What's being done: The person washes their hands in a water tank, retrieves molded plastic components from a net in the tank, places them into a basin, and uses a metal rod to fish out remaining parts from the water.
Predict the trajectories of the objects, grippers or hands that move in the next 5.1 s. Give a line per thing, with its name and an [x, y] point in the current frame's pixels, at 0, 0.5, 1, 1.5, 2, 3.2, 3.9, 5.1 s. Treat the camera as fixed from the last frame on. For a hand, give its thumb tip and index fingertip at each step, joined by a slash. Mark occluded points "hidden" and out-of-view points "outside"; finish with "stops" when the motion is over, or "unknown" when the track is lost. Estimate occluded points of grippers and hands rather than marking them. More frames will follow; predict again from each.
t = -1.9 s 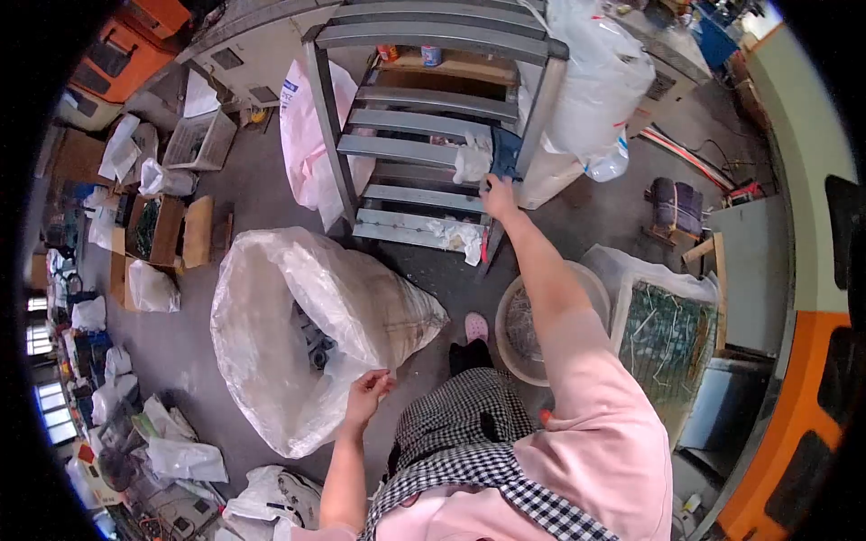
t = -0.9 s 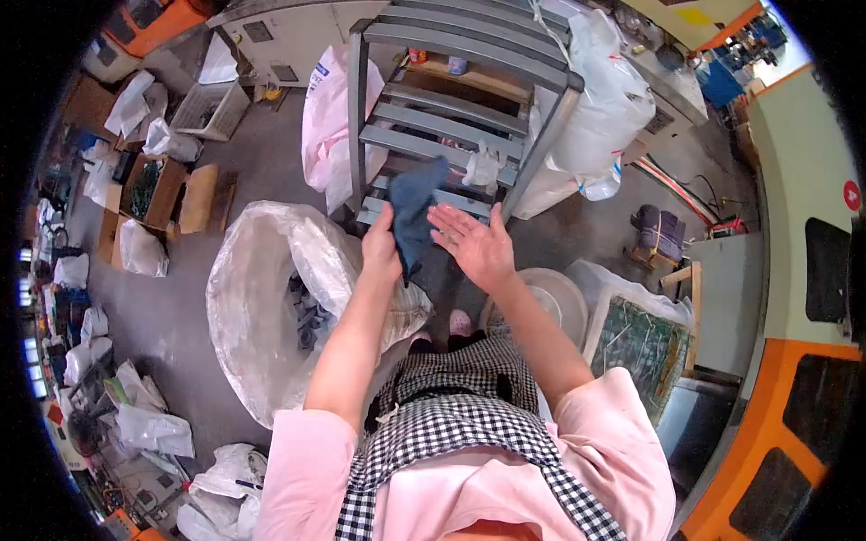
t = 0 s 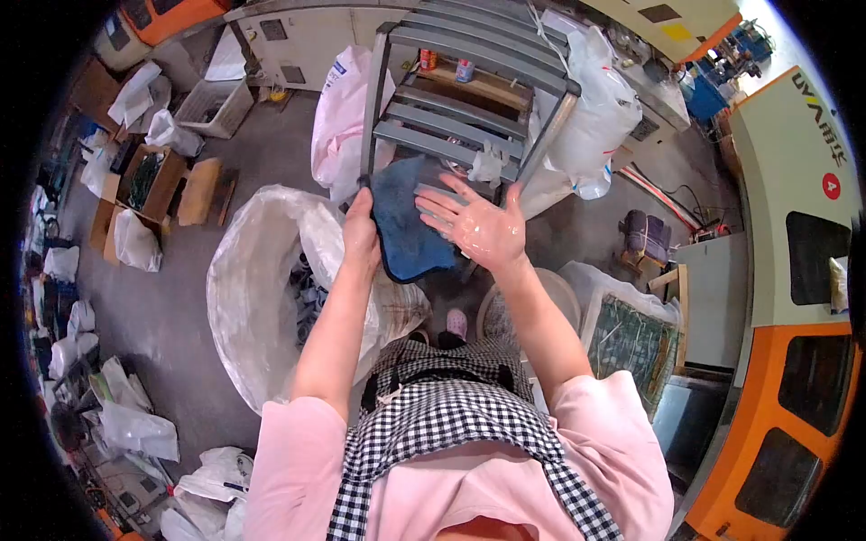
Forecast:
dark blue cloth: [410, 219] [431, 211] [437, 203] [439, 204] [437, 275] [470, 145] [470, 145] hidden
left hand: [375, 192]/[392, 187] [426, 201]/[429, 204] [425, 194]/[428, 197] [432, 207]/[442, 205] [448, 238]/[453, 245] [439, 167]/[434, 168] [413, 231]/[413, 235] [650, 196]/[644, 190]
right hand: [520, 181]/[440, 181] [499, 189]/[410, 216] [503, 184]/[410, 206] [453, 189]/[444, 178] [450, 223]/[447, 227] [553, 374]/[552, 378] [549, 338]/[549, 344] [655, 279]/[652, 279]

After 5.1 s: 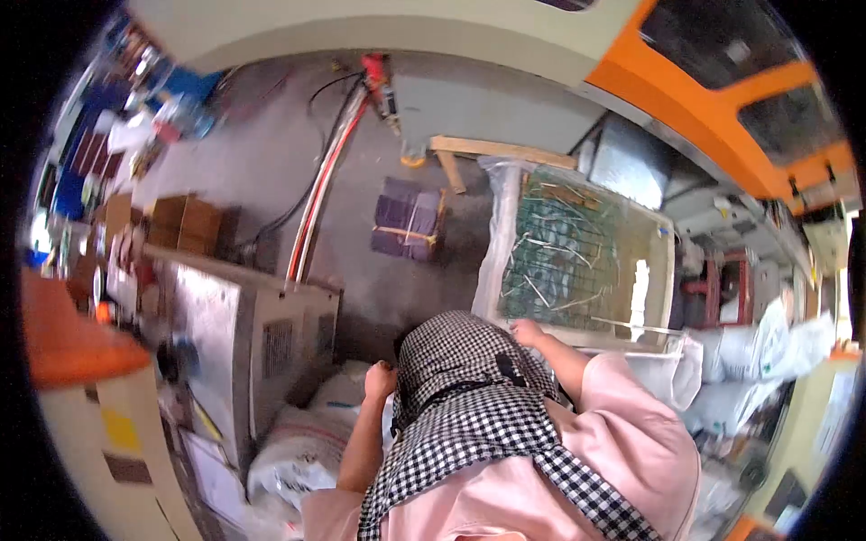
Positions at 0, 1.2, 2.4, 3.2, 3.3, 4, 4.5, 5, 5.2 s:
white mesh net: [498, 237] [498, 237] [493, 282] [527, 285] [532, 289] [540, 292] [547, 292] stops
left hand: [398, 369]/[388, 369] [488, 197]/[490, 210] [510, 272]/[514, 275] [512, 262]/[526, 275] [519, 263]/[529, 273] [539, 263]/[542, 265] stops
right hand: [512, 333]/[508, 331] [464, 311]/[466, 314] [488, 305]/[505, 296] [524, 318]/[527, 318] [522, 310]/[524, 311] [506, 282]/[526, 291] [515, 284]/[532, 284] [514, 288]/[533, 287] [518, 291]/[535, 289]

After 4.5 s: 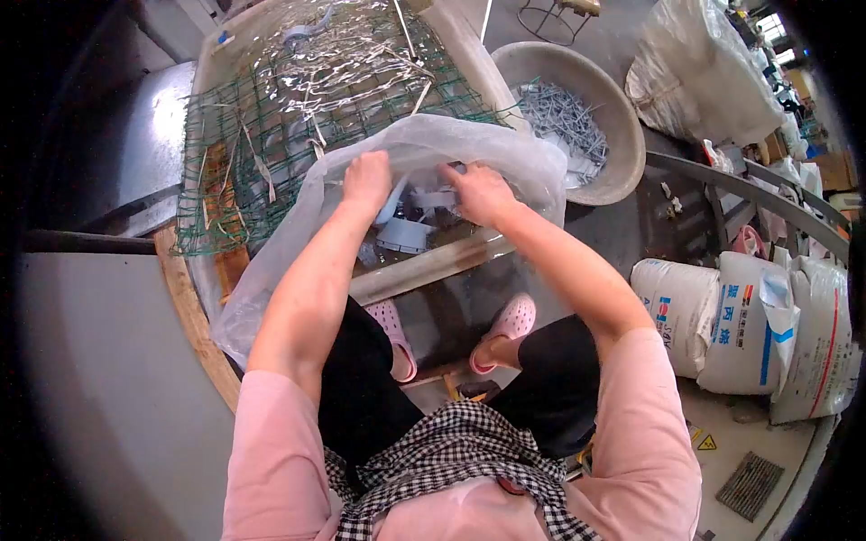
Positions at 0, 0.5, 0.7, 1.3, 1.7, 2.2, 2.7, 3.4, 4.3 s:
white mesh net: [419, 138] [417, 134] [417, 127] [422, 178] stops
bunch of gray-blue molded handles: [433, 199] [442, 196] [443, 187] [465, 174] [467, 154] [450, 144] [448, 94] [576, 149] [576, 149]
bunch of gray-blue molded handles: hidden hidden hidden hidden hidden [458, 215] [458, 215] [458, 215] [440, 216]
left hand: [380, 166]/[380, 165] [386, 168]/[381, 163] [387, 167]/[385, 151] [432, 208]/[423, 161] [433, 183]/[430, 143] [428, 148]/[421, 115] [447, 70]/[446, 53] [544, 111]/[542, 103] [418, 244]/[415, 205]
right hand: [465, 203]/[444, 166] [481, 201]/[457, 158] [487, 190]/[463, 152] [502, 183]/[484, 139] [508, 162]/[498, 117] [498, 142]/[485, 127] [493, 112]/[472, 106] [612, 119]/[602, 121] [477, 214]/[469, 174]

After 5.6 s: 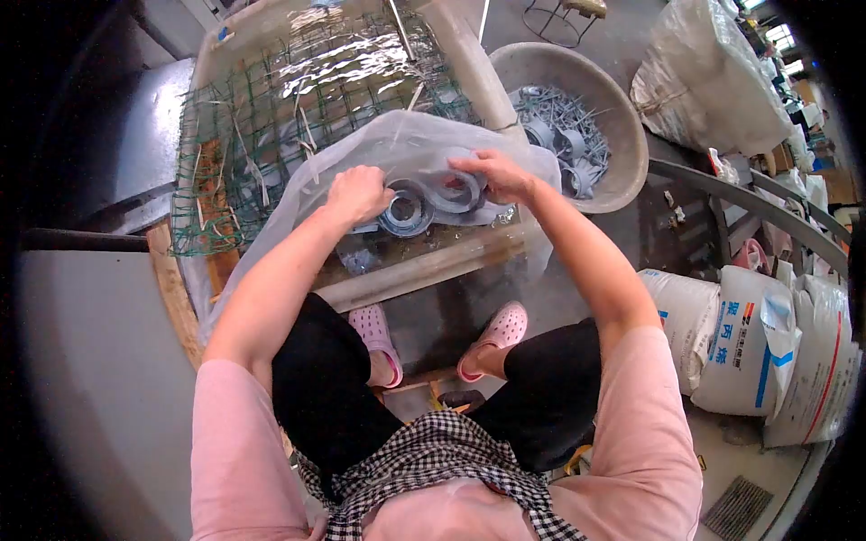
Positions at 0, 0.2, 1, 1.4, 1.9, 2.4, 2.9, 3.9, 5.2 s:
bunch of gray-blue molded handles: [402, 210] [384, 195] [353, 135] [527, 100] [538, 124] stops
gray-blue molded handle: [456, 189] [473, 140] [452, 88] [592, 66] [603, 157] stops
bunch of gray-blue molded handles: hidden hidden hidden hidden hidden [389, 224] [381, 227] [401, 221] [398, 191]
left hand: [386, 193]/[374, 190] [369, 176]/[360, 176] [347, 121]/[362, 123] [522, 68]/[524, 77] [548, 96]/[541, 109] [381, 250]/[348, 206] [376, 260]/[356, 206] [400, 213]/[383, 218] [369, 191]/[367, 217]
right hand: [453, 161]/[447, 169] [496, 119]/[465, 135] [505, 102]/[475, 77] [640, 78]/[613, 64] [494, 200]/[495, 198] [410, 197]/[427, 167] [414, 208]/[415, 191] [439, 195]/[450, 171] [487, 122]/[482, 120]

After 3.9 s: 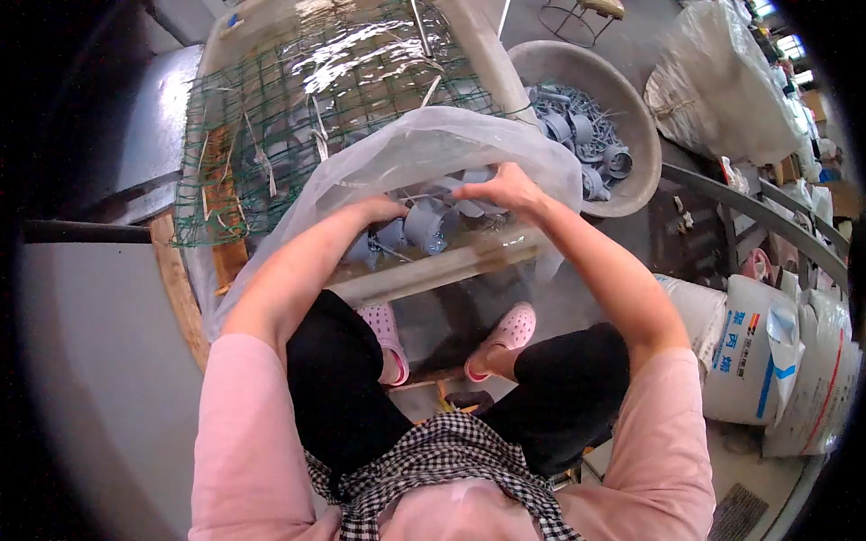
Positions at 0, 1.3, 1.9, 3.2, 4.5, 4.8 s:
bunch of gray-blue molded handles: [422, 220] [391, 166] [368, 120] [576, 130] stops
gray-blue molded handle: hidden [519, 215] [440, 234] [492, 221] [448, 159] [459, 148]
gray-blue molded handle: hidden hidden hidden [639, 295] [652, 263] [643, 250]
left hand: [417, 210]/[398, 214] [391, 188]/[386, 215] [351, 123]/[364, 156] [487, 229]/[457, 235] [419, 124]/[433, 129] [442, 115]/[463, 116]
right hand: [461, 194]/[471, 170] [522, 125]/[514, 122] [532, 80]/[520, 78] [648, 189]/[651, 183] [648, 278]/[645, 286] [651, 275]/[637, 288]

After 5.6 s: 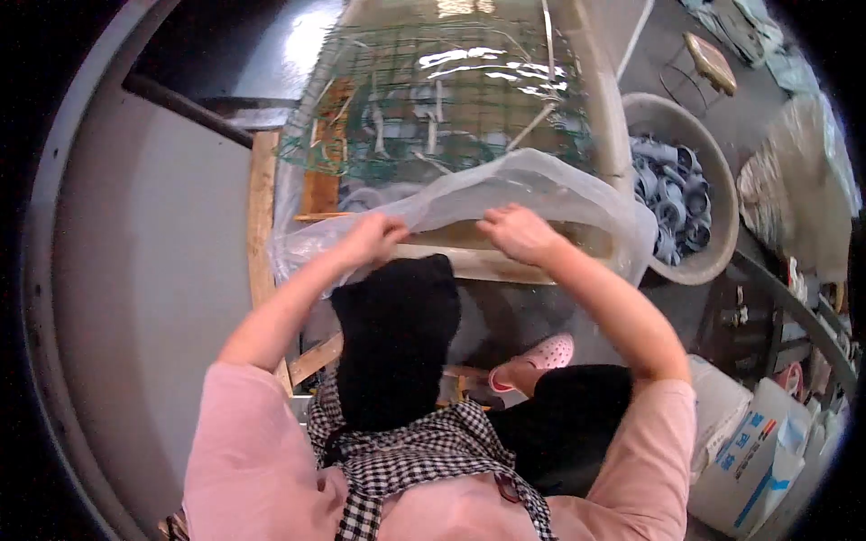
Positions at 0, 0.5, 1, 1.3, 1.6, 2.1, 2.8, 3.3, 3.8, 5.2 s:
white mesh net: [467, 192] [413, 166] [413, 158] [410, 157] [409, 157] [412, 155] [414, 155] [431, 155] [440, 153] [410, 159]
bunch of gray-blue molded handles: hidden [412, 203] [412, 203] [376, 205] [380, 219] [401, 219] [393, 215] [467, 190] [592, 139] hidden
left hand: [403, 230]/[401, 231] [328, 219]/[334, 189] [314, 194]/[314, 179] [311, 199]/[309, 175] [311, 199]/[308, 174] [311, 198]/[307, 174] [312, 200]/[309, 172] [318, 202]/[315, 174] [317, 202]/[316, 172] [310, 198]/[310, 175]
right hand: [499, 233]/[489, 224] [456, 160]/[451, 149] [383, 226]/[392, 204] [364, 224]/[376, 174] [378, 215]/[396, 170] [386, 214]/[404, 172] [414, 214]/[411, 185] [489, 187]/[491, 165] [611, 143]/[603, 131] [417, 212]/[403, 205]

